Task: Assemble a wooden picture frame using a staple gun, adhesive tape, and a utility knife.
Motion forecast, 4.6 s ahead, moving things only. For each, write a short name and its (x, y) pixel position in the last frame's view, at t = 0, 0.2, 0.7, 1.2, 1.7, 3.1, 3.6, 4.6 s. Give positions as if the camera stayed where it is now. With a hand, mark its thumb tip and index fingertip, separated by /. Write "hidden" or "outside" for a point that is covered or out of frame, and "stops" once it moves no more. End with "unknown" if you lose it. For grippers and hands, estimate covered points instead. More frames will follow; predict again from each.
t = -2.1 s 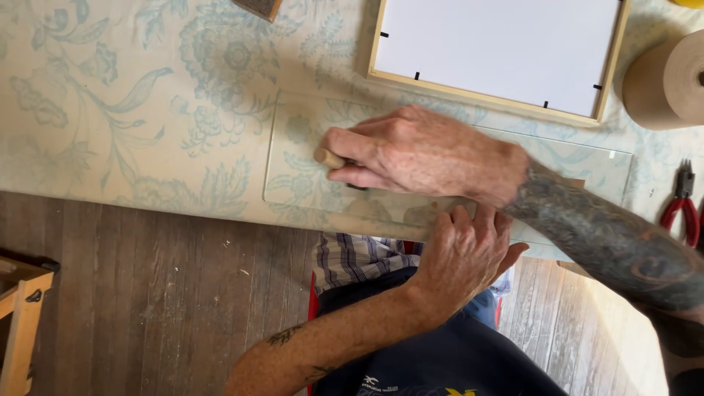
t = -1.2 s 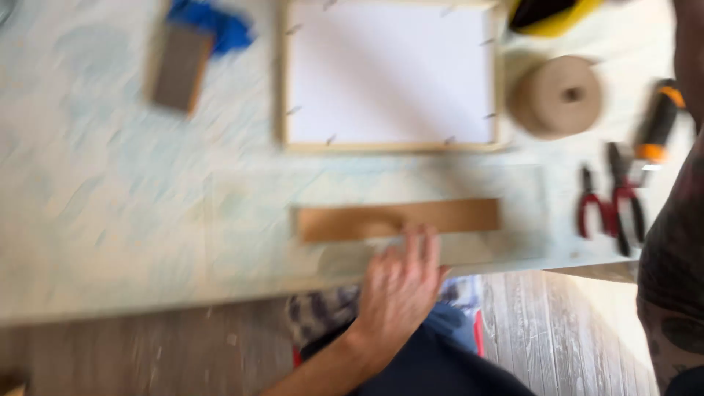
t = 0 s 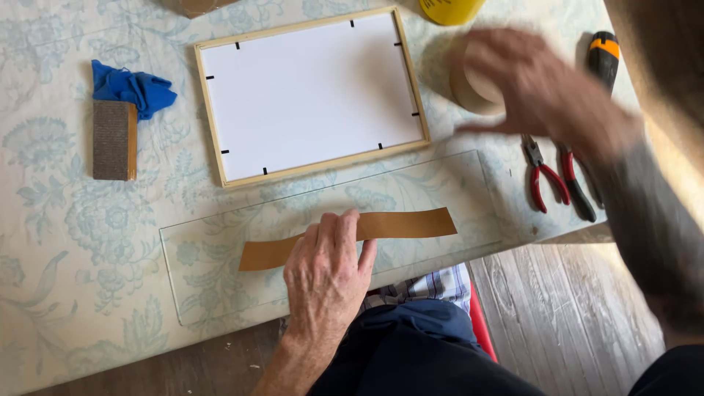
brown paper tape strip: (352, 229) (352, 218) (340, 229) (346, 245) (328, 146) (321, 154) (320, 154) (307, 166)
left hand: (372, 236)/(353, 220) (367, 227)/(344, 209) (340, 244)/(312, 218) (253, 259)/(242, 228) (226, 176)/(222, 144) (219, 179)/(210, 145) (219, 181)/(209, 146) (211, 179)/(203, 146)
right hand: (467, 142)/(460, 57) (460, 222)/(445, 172) (436, 242)/(426, 212) (430, 217)/(432, 199) (418, 131)/(427, 136) (408, 137)/(422, 142) (406, 139)/(425, 140) (437, 145)/(447, 122)

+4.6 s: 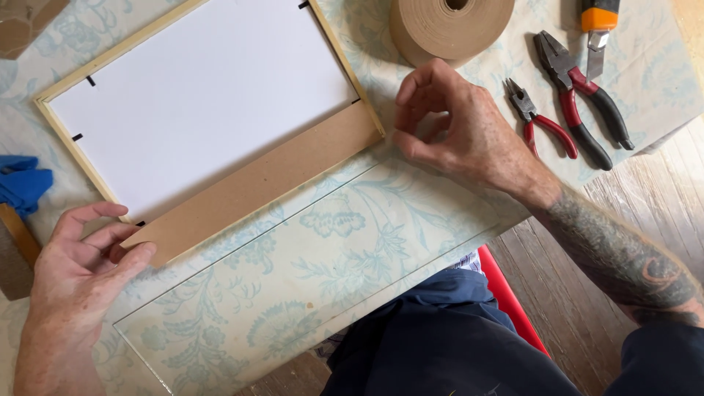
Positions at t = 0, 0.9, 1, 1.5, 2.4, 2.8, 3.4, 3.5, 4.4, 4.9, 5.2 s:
brown paper tape strip: (257, 185) (260, 184) (259, 182) (257, 186) (258, 183) (275, 170) (295, 156) (287, 159) (268, 175) (271, 175) (267, 179)
left hand: (147, 250)/(121, 214) (149, 253)/(119, 215) (148, 252)/(120, 215) (149, 251)/(120, 214) (158, 246)/(130, 213) (162, 243)/(136, 215) (168, 243)/(135, 218) (173, 243)/(137, 217) (179, 253)/(130, 225) (169, 260)/(156, 261) (132, 273)/(149, 273)
right hand: (397, 140)/(401, 107) (392, 125)/(408, 104) (386, 127)/(404, 106) (371, 139)/(402, 112) (377, 137)/(400, 107) (405, 115)/(424, 85) (433, 93)/(446, 71) (427, 101)/(442, 72) (397, 124)/(419, 93) (399, 125)/(421, 92) (401, 125)/(424, 90)

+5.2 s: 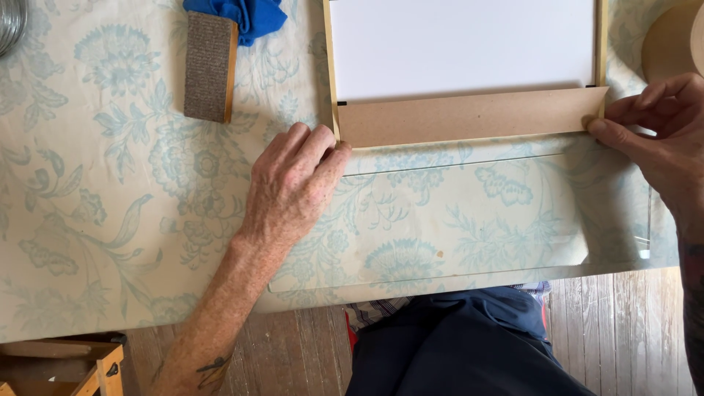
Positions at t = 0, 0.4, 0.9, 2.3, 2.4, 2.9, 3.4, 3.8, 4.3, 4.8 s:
left hand: (314, 142)/(337, 148) (319, 141)/(334, 155) (358, 152)/(349, 148) (375, 145)/(380, 152) (388, 144)/(393, 152) (416, 145)/(419, 151) (416, 146)/(417, 155) (423, 142)/(418, 158) (436, 139)/(434, 155) (454, 141)/(454, 143)
right hand: (593, 129)/(643, 105) (594, 129)/(642, 107) (524, 157)/(543, 164) (474, 145)/(481, 149) (491, 146)/(499, 148) (479, 139)/(481, 153) (476, 138)/(478, 151) (471, 138)/(471, 150) (495, 136)/(500, 150) (506, 168)/(494, 167)

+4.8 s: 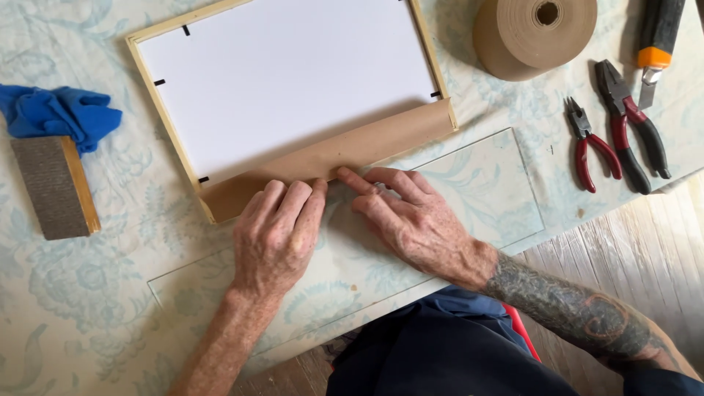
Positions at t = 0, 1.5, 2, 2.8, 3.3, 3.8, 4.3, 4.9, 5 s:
brown paper tape strip: (330, 156) (347, 240) (347, 240) (318, 168) (308, 167) (302, 173) (320, 165) stops
left hand: (316, 190)/(321, 189) outside/(676, 309) outside/(495, 295) (223, 223)/(214, 230) (225, 226)/(215, 223) (212, 230)/(201, 234) (216, 236)/(217, 218) (230, 224)/(222, 226) (233, 221)/(224, 222)
right hand: (364, 208)/(358, 206) (635, 285)/(604, 123) (495, 305)/(403, 166) (417, 156)/(421, 143) (291, 199)/(287, 192) (272, 210)/(254, 204) (347, 189)/(319, 181) (367, 176)/(358, 166) (338, 184)/(329, 178)

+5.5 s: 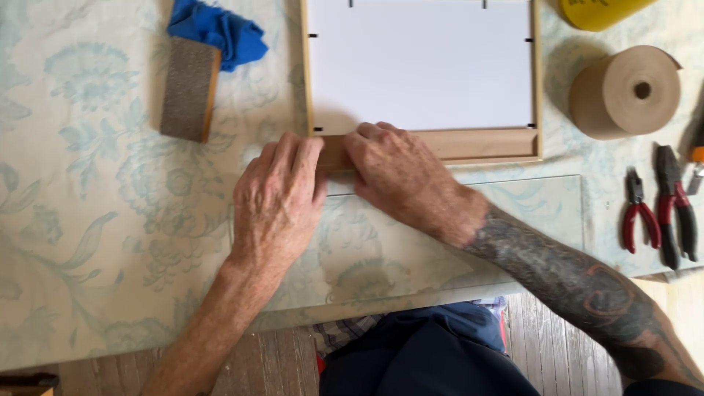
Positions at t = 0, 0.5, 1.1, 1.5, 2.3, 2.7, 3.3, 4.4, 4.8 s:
wooden block with grey pad: (190, 89) (190, 89) (190, 89) (190, 89) (184, 90) (452, 95) (478, 140) (389, 146) (380, 145)
left hand: (316, 176)/(318, 152) (315, 174)/(314, 179) (314, 172)/(309, 182) (314, 172)/(310, 175) (212, 110)/(156, 89) (457, 152)/(428, 68) (320, 171)/(315, 164) (316, 168)/(310, 176) (319, 172)/(319, 171)
right hand: (363, 173)/(362, 162) (512, 175)/(517, 162) (482, 172)/(482, 161) (376, 164)/(366, 162) (509, 178)/(504, 148) (455, 152)/(467, 75) (489, 171)/(471, 136) (412, 173)/(386, 145) (394, 169)/(375, 144)

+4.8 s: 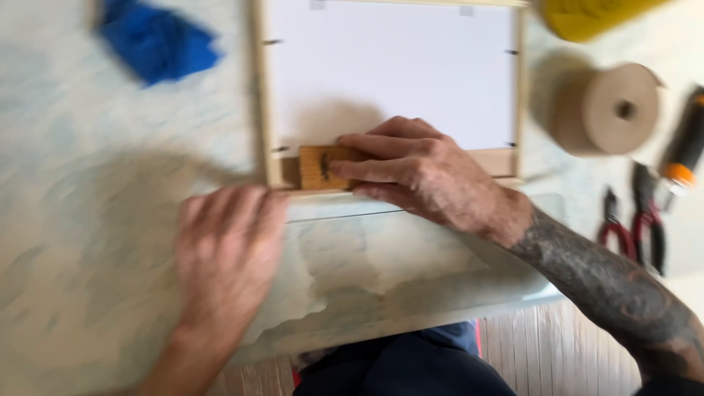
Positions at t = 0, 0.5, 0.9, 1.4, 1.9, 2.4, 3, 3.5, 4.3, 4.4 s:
wooden block with grey pad: (343, 167) (476, 166) (386, 168) (437, 166) (324, 191) (384, 193) (495, 190) (605, 118) (270, 168) (129, 207)
left hand: (276, 197)/(274, 197) (282, 197)/(272, 206) (274, 198)/(266, 204) (258, 199)/(261, 207) (256, 179)/(266, 162) (253, 176)/(264, 166) (245, 185)/(273, 174) (406, 210)/(411, 175) (437, 303)/(413, 306) (400, 314)/(395, 298)
right hand: (359, 194)/(336, 167) (492, 194)/(474, 160) (406, 200)/(383, 171) (455, 195)/(434, 165) (362, 214)/(326, 197) (407, 214)/(366, 197) (512, 217)/(486, 192) (601, 167)/(639, 106) (291, 185)/(255, 146) (164, 203)/(109, 185)

